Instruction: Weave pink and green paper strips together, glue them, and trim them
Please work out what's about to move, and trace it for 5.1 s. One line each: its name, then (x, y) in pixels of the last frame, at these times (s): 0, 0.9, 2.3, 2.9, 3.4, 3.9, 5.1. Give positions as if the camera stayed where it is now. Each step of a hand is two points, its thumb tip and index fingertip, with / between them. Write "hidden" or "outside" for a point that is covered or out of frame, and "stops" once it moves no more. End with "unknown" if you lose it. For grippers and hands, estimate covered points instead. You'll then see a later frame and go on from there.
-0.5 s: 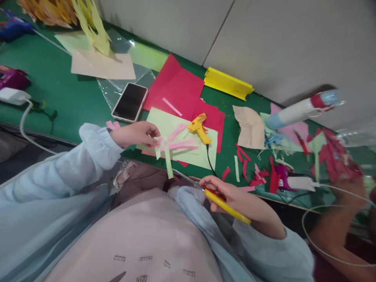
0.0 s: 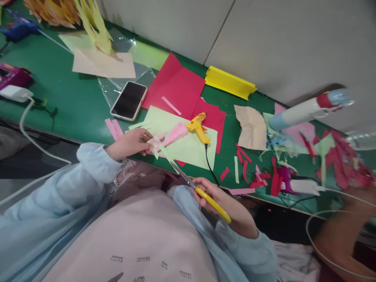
yellow and red handled scissors: (199, 190) (191, 194) (193, 198) (189, 163) (183, 160) (188, 158) (213, 169)
woven pink and green paper strips: (160, 146) (160, 150) (149, 165) (162, 179) (166, 177) (168, 177) (172, 183)
left hand: (154, 146)/(153, 140) (158, 148)/(152, 150) (154, 170)/(150, 174) (160, 188)/(157, 188) (165, 184)/(157, 185) (170, 181)/(165, 182) (162, 182)/(166, 187)
right hand: (194, 198)/(192, 186) (191, 199)/(183, 193) (189, 206)/(188, 193) (178, 168)/(186, 162) (166, 168)/(182, 156) (171, 164)/(186, 155) (186, 184)/(203, 165)

